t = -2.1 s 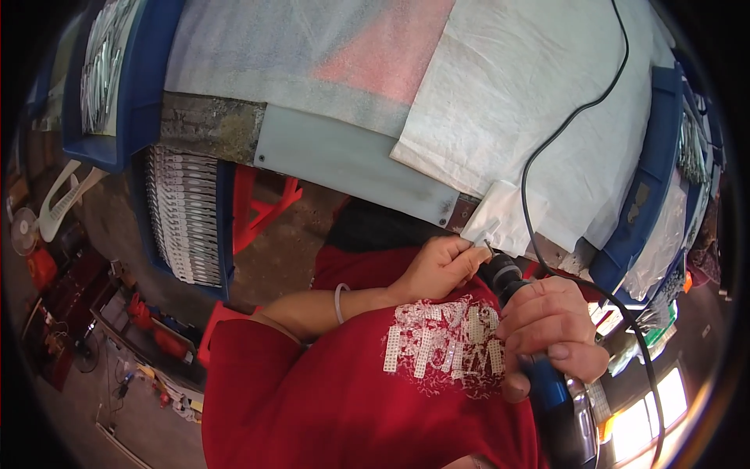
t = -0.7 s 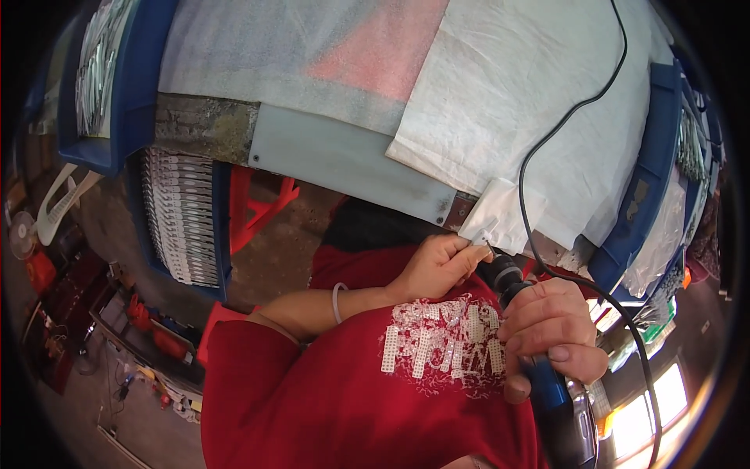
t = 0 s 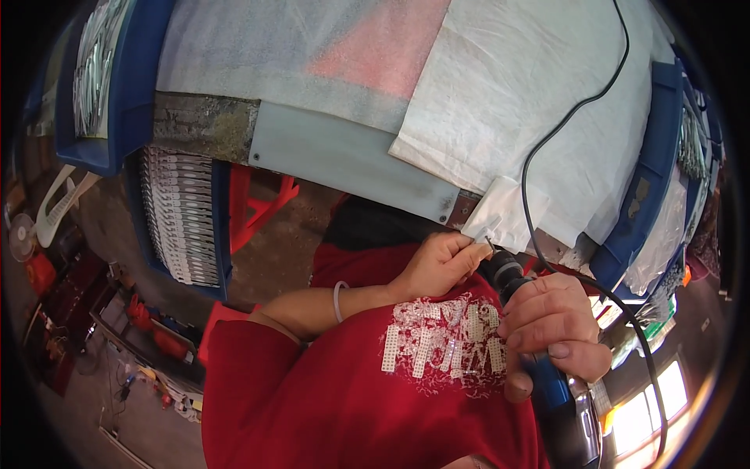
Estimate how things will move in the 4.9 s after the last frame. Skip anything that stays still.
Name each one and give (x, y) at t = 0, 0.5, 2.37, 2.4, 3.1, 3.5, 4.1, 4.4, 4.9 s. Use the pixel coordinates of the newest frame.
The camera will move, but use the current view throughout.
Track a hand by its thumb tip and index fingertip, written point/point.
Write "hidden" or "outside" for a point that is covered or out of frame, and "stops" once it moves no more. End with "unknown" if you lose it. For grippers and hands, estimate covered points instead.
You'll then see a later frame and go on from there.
blue and black corded electric screwdriver: (546, 369) (552, 376) (591, 307) (592, 303) (580, 274) (581, 279) (590, 282) (588, 295) (589, 360)
right hand: (498, 396)/(562, 353) (514, 401)/(584, 359) (545, 292)/(582, 260) (543, 291)/(583, 258) (529, 262)/(573, 230) (533, 273)/(570, 236) (549, 269)/(587, 238) (553, 288)/(585, 255) (544, 346)/(584, 303)

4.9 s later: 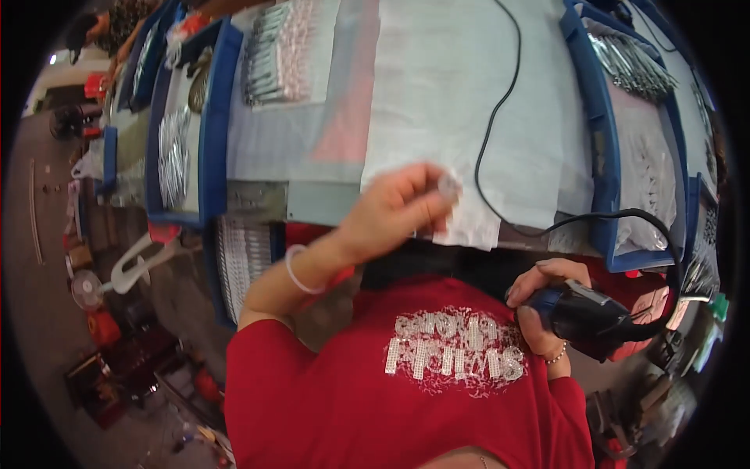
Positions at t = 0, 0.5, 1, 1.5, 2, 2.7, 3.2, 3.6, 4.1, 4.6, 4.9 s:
blue and black corded electric screwdriver: (574, 318) (532, 342) (483, 315) (468, 304) (464, 296) (466, 303) (462, 302) (521, 288) (519, 217) (541, 248) (536, 251)
chrome handle with white end: (445, 188) (459, 256) (458, 248) (457, 248) (463, 251) (458, 247) (457, 247) (458, 245) (370, 255) (252, 64) (262, 62)
left hand: (450, 193)/(453, 188) (463, 256)/(481, 264) (465, 258)/(481, 264) (467, 257)/(477, 270) (469, 266)/(483, 271) (469, 258)/(476, 273) (469, 260)/(465, 284) (469, 252)/(480, 265) (366, 258)/(387, 250) (262, 66)/(262, 59) (269, 65)/(272, 59)
right hand: (511, 312)/(541, 262) (501, 359)/(555, 298) (459, 346)/(498, 286) (437, 331)/(476, 283) (433, 317)/(471, 282) (441, 331)/(478, 281) (432, 320)/(464, 280) (487, 294)/(516, 230) (494, 244)/(506, 221) (503, 262)/(516, 232) (497, 265)/(512, 233)

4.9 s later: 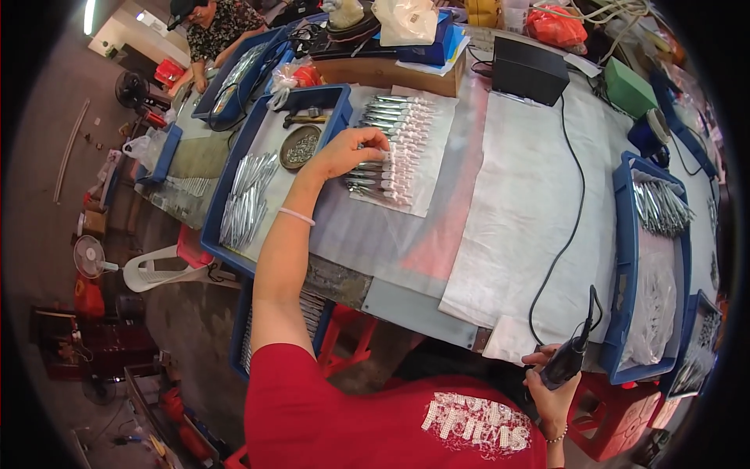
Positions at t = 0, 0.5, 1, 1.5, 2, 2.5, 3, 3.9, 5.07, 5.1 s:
blue and black corded electric screwdriver: (562, 365) (562, 362) (577, 363) (586, 354) (568, 396) (563, 399) (546, 367) (530, 403) (528, 393) (530, 394)
chrome handle with white end: (512, 98) (512, 98) (521, 104) (514, 101) (537, 197) (483, 379) (491, 367) (502, 360) stops
left hand: (382, 156)/(385, 151) (385, 147)/(390, 144) (520, 114)/(525, 107) (526, 104)/(527, 102) (543, 210)/(542, 193) (489, 358)/(503, 375) (492, 350)/(504, 371) (504, 367)/(512, 375) (506, 367)/(498, 386) (506, 366)/(499, 386)
right hand: (530, 374)/(547, 350) (527, 373)/(543, 349) (542, 369)/(560, 344) (550, 363)/(571, 336) (529, 401)/(551, 368) (520, 404)/(540, 372) (514, 383)/(526, 358) (503, 419)/(541, 389) (500, 413)/(534, 379) (501, 410)/(537, 380)

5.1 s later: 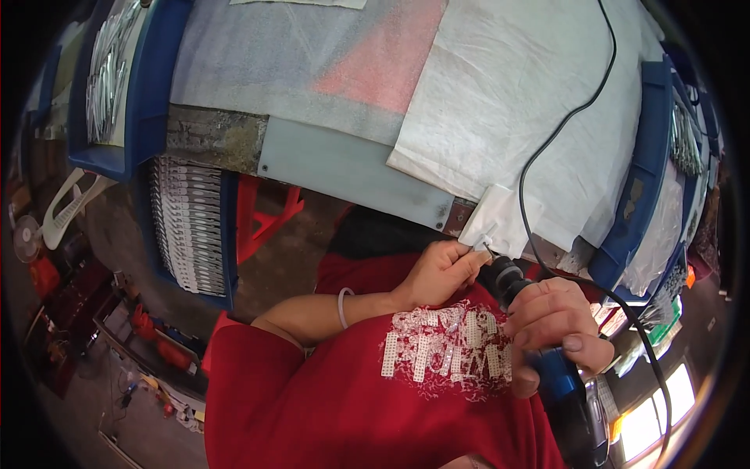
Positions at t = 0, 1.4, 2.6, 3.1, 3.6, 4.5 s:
blue and black corded electric screwdriver: (553, 369) (594, 293) (597, 359) (596, 375) (598, 356) (619, 355)
chrome handle with white end: (480, 245) (471, 259) hidden hidden hidden hidden
left hand: (484, 253)/(474, 280) (469, 259)/(483, 269) outside (460, 240)/(467, 234) unknown
right hand: (505, 381)/(569, 348) (544, 276)/(576, 243) (567, 335)/(601, 310) (575, 356)/(605, 323) (571, 341)/(608, 297) (512, 320)/(550, 302)

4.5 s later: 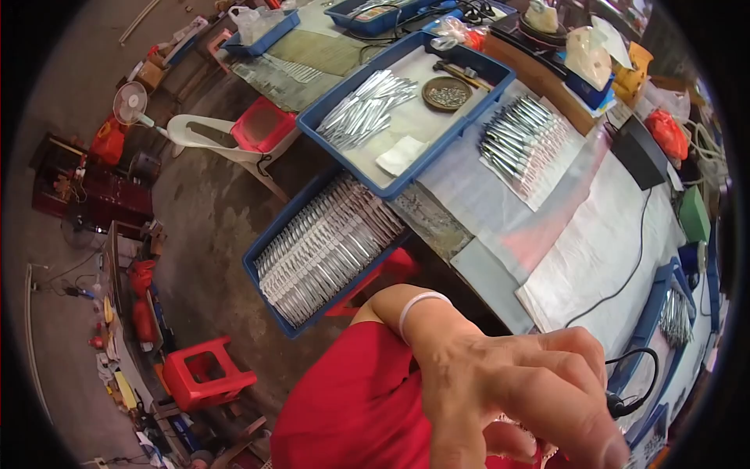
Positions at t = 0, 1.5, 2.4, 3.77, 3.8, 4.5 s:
blue and black corded electric screwdriver: (613, 406) outside hidden (673, 212) (672, 214) (674, 218)
left hand: outside (631, 448)/(651, 435) (710, 190)/(705, 193) (633, 55)/(623, 37) (633, 58)/(624, 40) (624, 69)/(621, 59)
right hand: (550, 391)/(576, 373) outside unknown

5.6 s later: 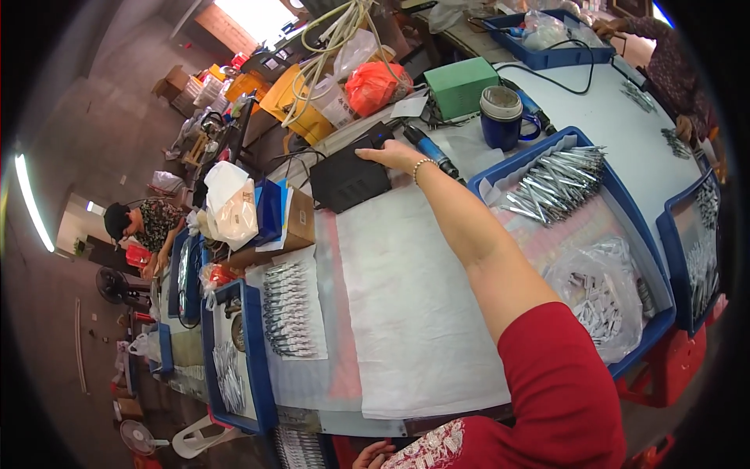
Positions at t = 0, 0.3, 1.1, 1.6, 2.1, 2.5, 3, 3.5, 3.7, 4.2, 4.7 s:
blue insulated mug: (502, 122) (502, 122) (498, 120) (540, 194) outside outside outside outside outside outside outside
round white mug lid: (500, 101) (500, 101) (493, 95) (563, 155) outside outside outside (333, 466) (344, 464) (346, 467) outside
left hand: (384, 454)/(384, 442) (383, 459)/(384, 448) (387, 459)/(392, 449) outside/(358, 452) outside unknown
right hand: (359, 155)/(381, 159) (378, 155)/(395, 153) (516, 119)/(519, 117) (606, 173)/(588, 150) outside outside unknown

